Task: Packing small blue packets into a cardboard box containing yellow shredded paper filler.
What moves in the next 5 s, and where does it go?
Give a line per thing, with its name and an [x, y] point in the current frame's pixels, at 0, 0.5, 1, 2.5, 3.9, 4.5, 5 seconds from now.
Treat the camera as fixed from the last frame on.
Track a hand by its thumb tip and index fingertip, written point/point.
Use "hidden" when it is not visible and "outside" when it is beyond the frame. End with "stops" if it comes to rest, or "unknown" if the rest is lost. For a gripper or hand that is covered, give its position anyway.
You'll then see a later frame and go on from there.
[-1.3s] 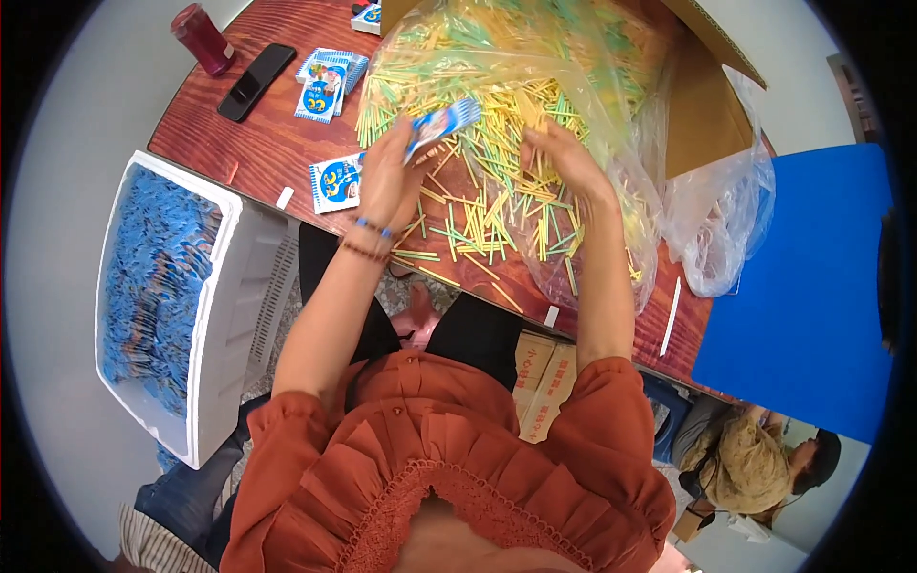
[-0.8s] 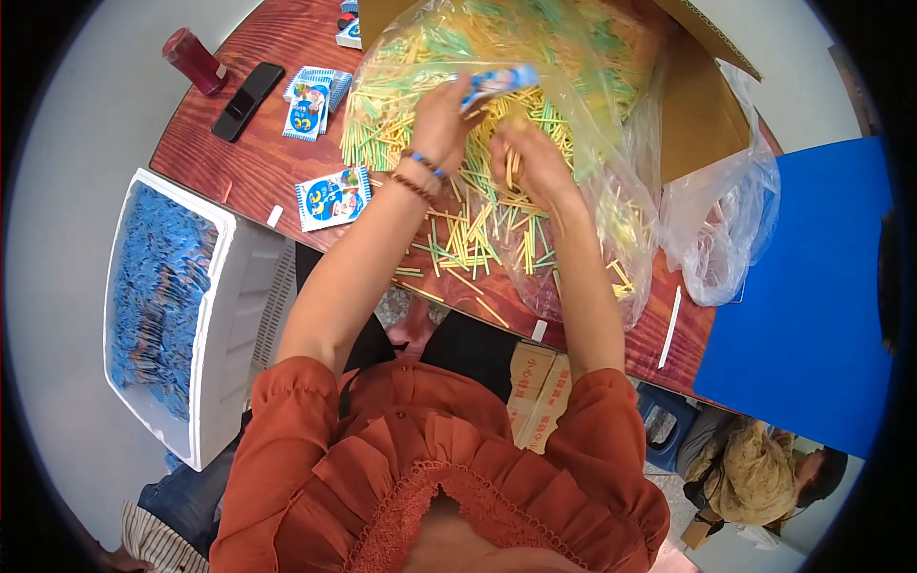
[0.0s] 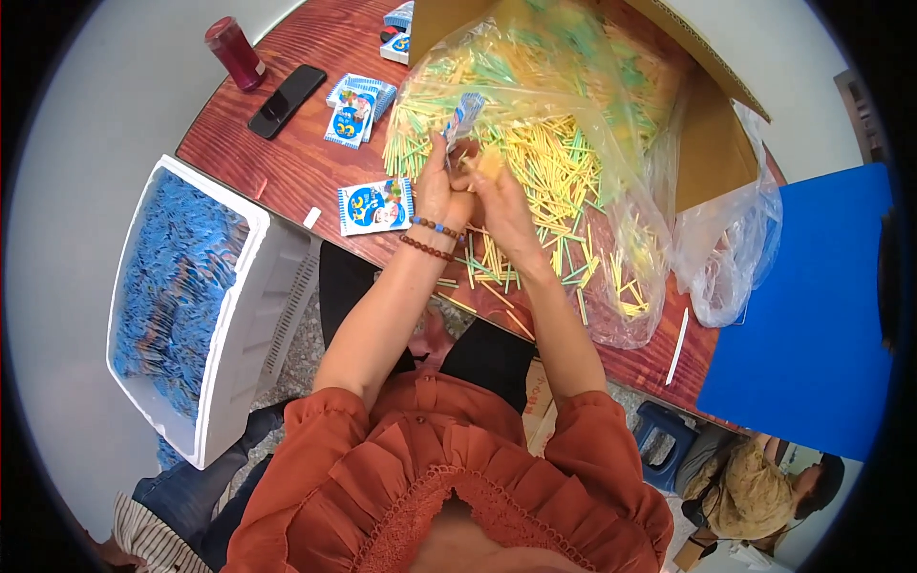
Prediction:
blue and white candy packet: [461, 119] [458, 157] [454, 155] [472, 133] [389, 197] [373, 198] [360, 200]
blue and white candy packet: [350, 119] [350, 119] [350, 119] [350, 119] [350, 119] [408, 195] [418, 204]
bunch of yellow candy sticks: [490, 163] [523, 132] [500, 131] hidden hidden hidden hidden
left hand: [435, 134]/[462, 136] [425, 146]/[445, 135] [421, 144]/[439, 141] [423, 135]/[439, 124] [320, 146]/[324, 145] [388, 177]/[395, 177] [396, 188]/[403, 186]
right hand: [487, 166]/[474, 165] [514, 121]/[506, 99] [484, 123]/[490, 103] [468, 139]/[475, 115] [404, 182]/[415, 178] [426, 187]/[426, 184] [434, 196]/[431, 195]

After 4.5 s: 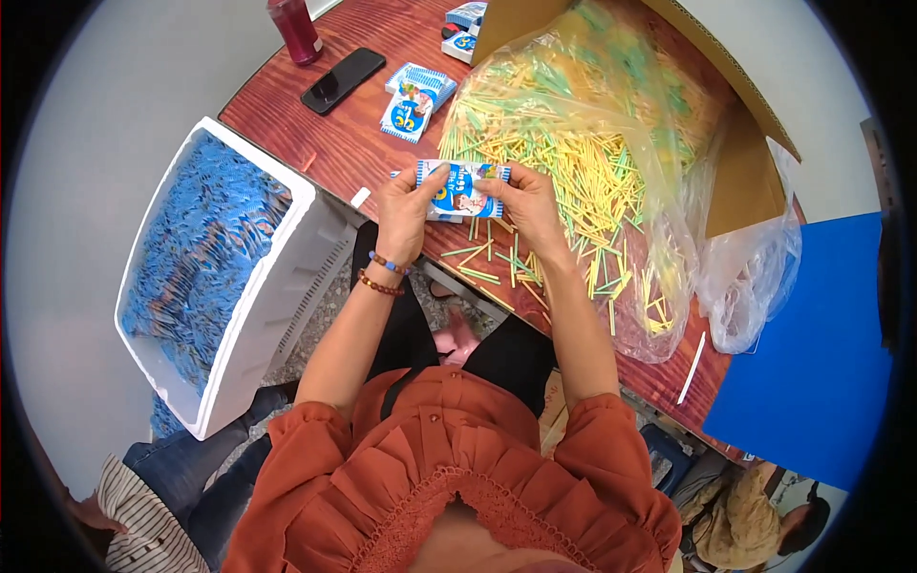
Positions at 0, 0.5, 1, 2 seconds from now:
blue and white candy packet: [461, 189] [469, 199] [468, 196] [491, 227]
left hand: [443, 169]/[449, 170] [449, 181]/[455, 180] [443, 178]/[457, 185] [463, 199]/[467, 222]
right hand: [479, 183]/[478, 180] [485, 193]/[481, 193] [517, 198]/[517, 183] [499, 252]/[490, 234]

